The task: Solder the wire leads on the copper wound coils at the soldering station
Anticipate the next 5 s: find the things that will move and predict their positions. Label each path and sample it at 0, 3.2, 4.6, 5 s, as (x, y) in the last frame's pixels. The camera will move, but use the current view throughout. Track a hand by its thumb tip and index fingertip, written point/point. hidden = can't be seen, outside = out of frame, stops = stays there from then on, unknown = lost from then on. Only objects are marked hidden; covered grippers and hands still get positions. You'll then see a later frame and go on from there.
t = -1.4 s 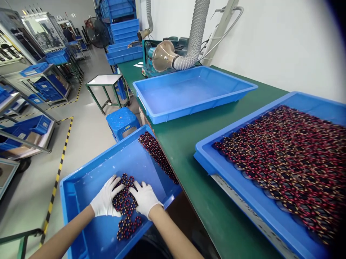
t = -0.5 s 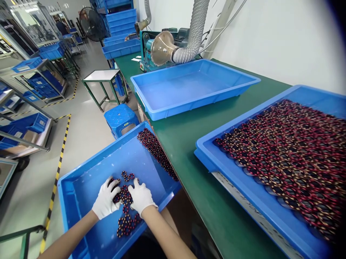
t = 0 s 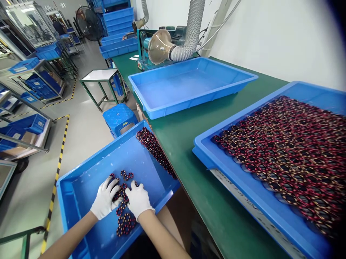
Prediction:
handful of copper wound coils: (115, 190) outside hidden hidden
handful of copper wound coils: (128, 194) outside hidden hidden
left hand: (120, 197)/(119, 187) outside (143, 187)/(139, 182) (133, 176)/(130, 170)
right hand: (129, 203)/(128, 192) outside unknown

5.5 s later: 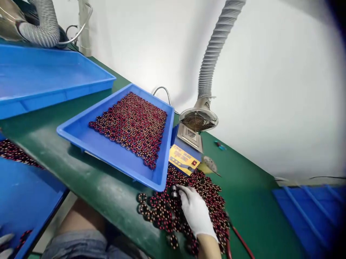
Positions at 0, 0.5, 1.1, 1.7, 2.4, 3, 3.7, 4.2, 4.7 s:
handful of copper wound coils: outside outside outside outside outside outside outside outside (86, 200)
handful of copper wound coils: hidden hidden hidden hidden outside outside outside outside (119, 237)
right hand: (182, 187)/(176, 184) (67, 256)/(62, 242) outside outside outside outside outside outside outside/(106, 239)

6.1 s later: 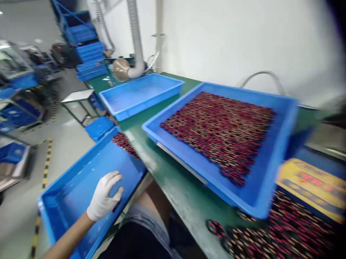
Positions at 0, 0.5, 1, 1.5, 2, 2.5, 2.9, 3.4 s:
small bunch of copper wound coils: (116, 206) (113, 206) (126, 201) outside hidden hidden hidden hidden
left hand: (119, 190)/(122, 180) (116, 212)/(120, 198) (134, 202)/(138, 188) (233, 242)/(264, 238) outside/(281, 245) outside/(268, 245) outside/(260, 246) outside

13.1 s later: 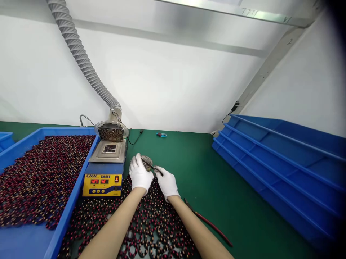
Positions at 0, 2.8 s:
thin metal scraper: (152, 167) (141, 171)

